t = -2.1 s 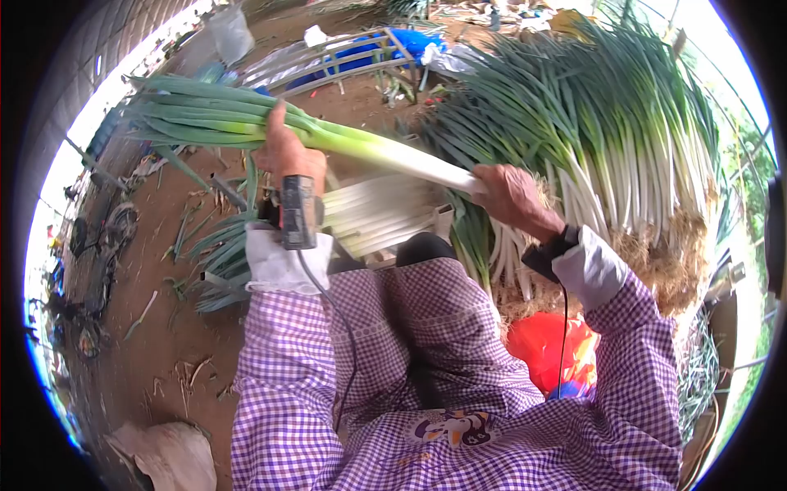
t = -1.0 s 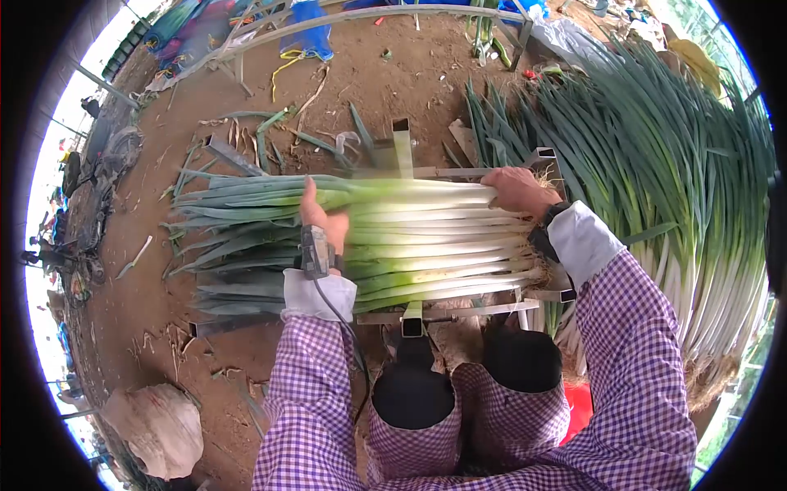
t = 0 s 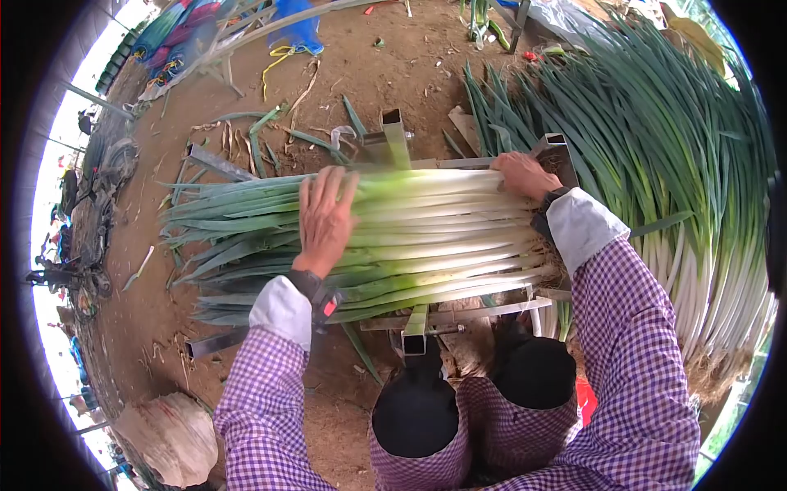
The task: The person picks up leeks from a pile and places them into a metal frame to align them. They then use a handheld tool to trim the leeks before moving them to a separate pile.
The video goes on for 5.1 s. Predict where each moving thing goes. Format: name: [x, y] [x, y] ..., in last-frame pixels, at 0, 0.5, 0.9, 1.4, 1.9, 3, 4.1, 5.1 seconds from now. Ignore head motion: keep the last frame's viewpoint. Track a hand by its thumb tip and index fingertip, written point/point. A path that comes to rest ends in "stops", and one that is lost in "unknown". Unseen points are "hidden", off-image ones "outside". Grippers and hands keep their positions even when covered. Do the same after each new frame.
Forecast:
small bunch of leeks: [366, 187] [375, 182] [388, 180] [396, 184] stops
thick bunch of leeks: hidden hidden hidden hidden hidden [563, 299] [583, 278] [542, 255]
left hand: [354, 214]/[354, 172] [360, 194]/[357, 159] [367, 199]/[358, 164] [366, 205]/[363, 155] [364, 206]/[353, 162] [359, 199]/[349, 151] [626, 348]/[625, 313] [622, 357]/[625, 326]
right hand: [504, 181]/[496, 170] [506, 182]/[498, 167] [494, 172]/[488, 168] [469, 179]/[472, 176] [468, 190]/[471, 178] [584, 355]/[591, 348] [619, 339]/[628, 330] [553, 322]/[560, 306]

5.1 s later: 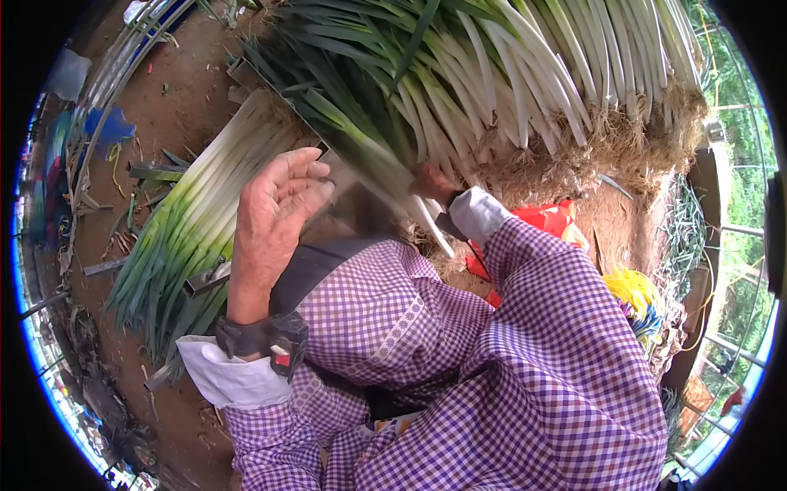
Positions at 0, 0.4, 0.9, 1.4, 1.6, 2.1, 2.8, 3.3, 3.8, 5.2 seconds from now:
thick bunch of leeks: [357, 141] [360, 149] [351, 143] [356, 143] [359, 144] [344, 136] [346, 127] [354, 151] [352, 144] [340, 129]
left hand: [326, 188]/[318, 154] [329, 192]/[319, 158] [324, 194]/[319, 161] [330, 202]/[323, 167] [330, 206]/[324, 169] [336, 208]/[331, 170] [338, 209]/[332, 172] [337, 216]/[332, 180] [341, 218]/[336, 178] [346, 212]/[341, 175]
right hand: [406, 190]/[408, 171] [424, 210]/[435, 190] [419, 237]/[434, 213] [435, 233]/[430, 224] [430, 226]/[434, 207] [381, 197]/[393, 185] [398, 192]/[406, 168] [413, 211]/[415, 184] [403, 196]/[405, 182] [403, 211]/[403, 184]

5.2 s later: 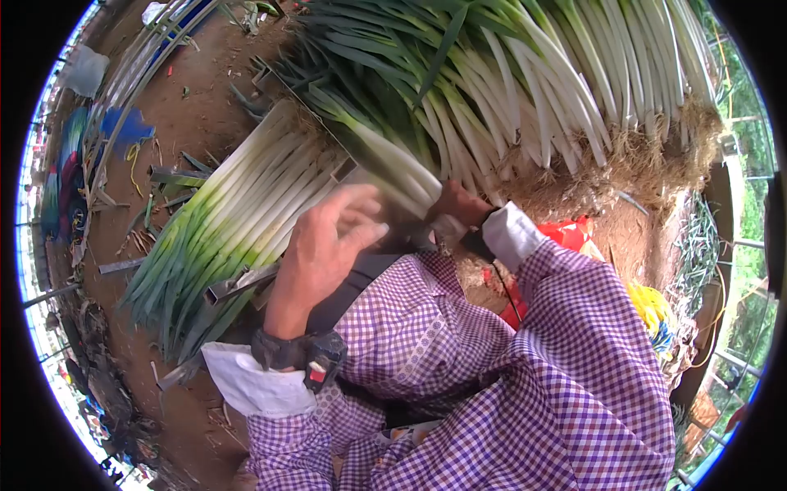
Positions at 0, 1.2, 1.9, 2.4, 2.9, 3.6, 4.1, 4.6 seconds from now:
thick bunch of leeks: [365, 142] [459, 187] [449, 188] [424, 179] [409, 183] [419, 181] [423, 196] [407, 170]
left hand: [377, 231]/[371, 194] [461, 203]/[484, 191] [427, 203]/[493, 191] [440, 197]/[489, 185] [448, 192]/[485, 184] [453, 188]/[478, 190] [464, 196]/[483, 198] [474, 197]/[488, 195]
right hand: [426, 227]/[426, 199] [495, 266]/[503, 243] [681, 324]/[664, 262] [588, 307]/[613, 235] [542, 251]/[533, 204] [540, 251]/[529, 222] [542, 277]/[530, 240] [522, 245]/[502, 228]

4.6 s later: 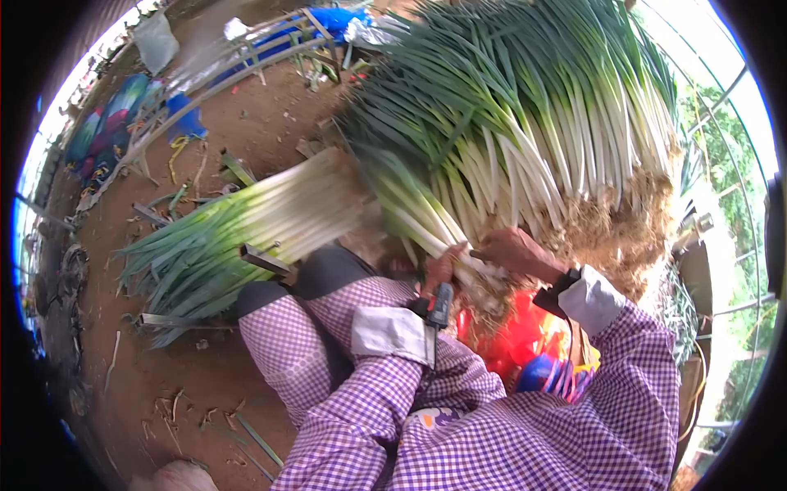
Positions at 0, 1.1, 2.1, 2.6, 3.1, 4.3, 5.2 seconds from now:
thick bunch of leeks: [412, 209] [421, 224] [477, 184] [219, 72] [72, 222] [240, 211] [229, 217]
left hand: [455, 242]/[466, 244] [456, 239]/[460, 243] [465, 180]/[492, 175] [115, 79]/[188, 42] [40, 248]/[56, 225] [222, 209]/[233, 229] [237, 222]/[250, 233]
right hand: [483, 263]/[470, 251] [470, 307]/[462, 275] [564, 391]/[591, 310] [477, 276]/[440, 129] [189, 174]/[150, 154] [320, 176]/[303, 166] [288, 200]/[273, 168]

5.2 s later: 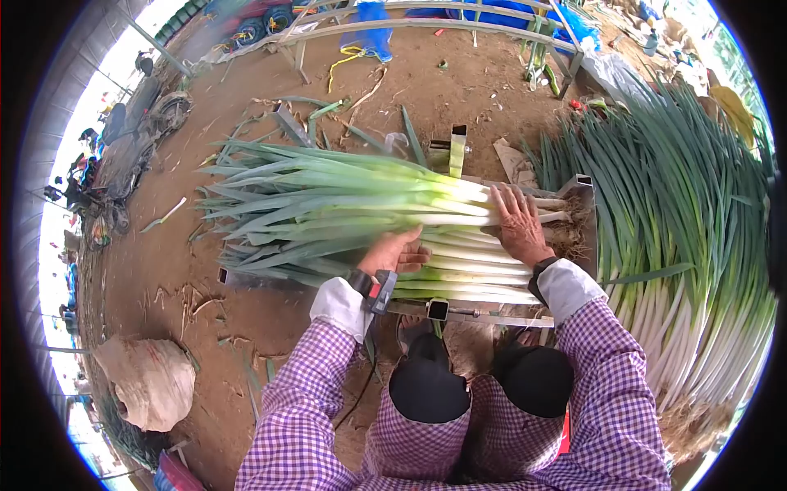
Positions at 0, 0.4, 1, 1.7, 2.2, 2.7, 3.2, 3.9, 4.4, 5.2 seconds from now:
thick bunch of leeks: [400, 196] [394, 193] [412, 190] [414, 178] stops
pair of leeks: hidden hidden hidden hidden hidden [571, 295] [580, 303] [595, 301] [604, 346] outside
left hand: [419, 226]/[422, 239] [381, 243]/[379, 191] [379, 221]/[381, 172] [376, 219]/[383, 172] [373, 215]/[381, 171] [374, 213]/[383, 171] [373, 213]/[382, 172] [374, 215]/[383, 172] [373, 216]/[382, 171] [588, 380]/[602, 336]
right hand: [488, 231]/[495, 186] [485, 230]/[493, 186] [485, 228]/[496, 187] [625, 304]/[628, 296] [558, 327]/[576, 324] [554, 325]/[563, 322] [567, 336]/[572, 328] [572, 358]/[570, 344] [582, 416]/[578, 407] outside

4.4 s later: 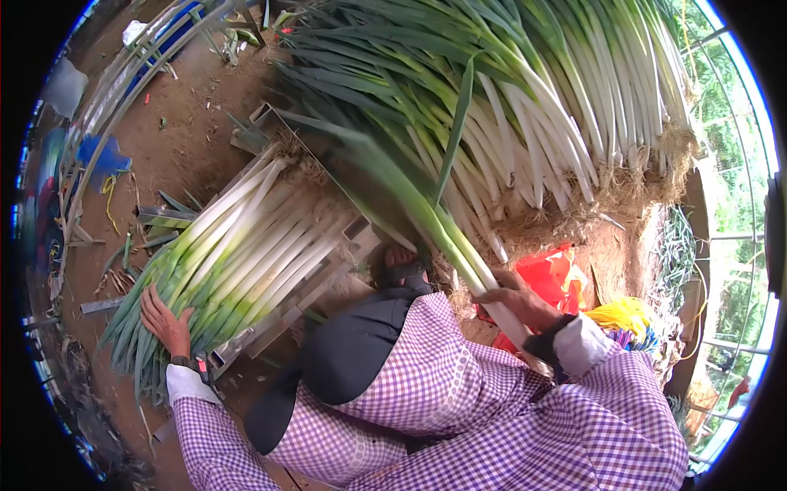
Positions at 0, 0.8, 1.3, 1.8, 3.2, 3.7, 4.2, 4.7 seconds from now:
pair of leeks: [430, 218] [602, 387] outside [139, 348] [228, 284] [221, 302] [220, 285] [217, 294]
left hand: [184, 310]/[149, 285] [253, 391]/[237, 326] outside [125, 382]/[126, 358] [198, 333]/[201, 327] [194, 359]/[194, 352] [178, 341]/[177, 349] [189, 365]/[194, 364]
right hand: [483, 298]/[477, 288] [620, 449]/[604, 439] [545, 489]/[541, 460] [185, 332]/[164, 322] [265, 242]/[249, 235] [265, 250]/[254, 237] [263, 245]/[247, 226] [263, 246]/[249, 230]

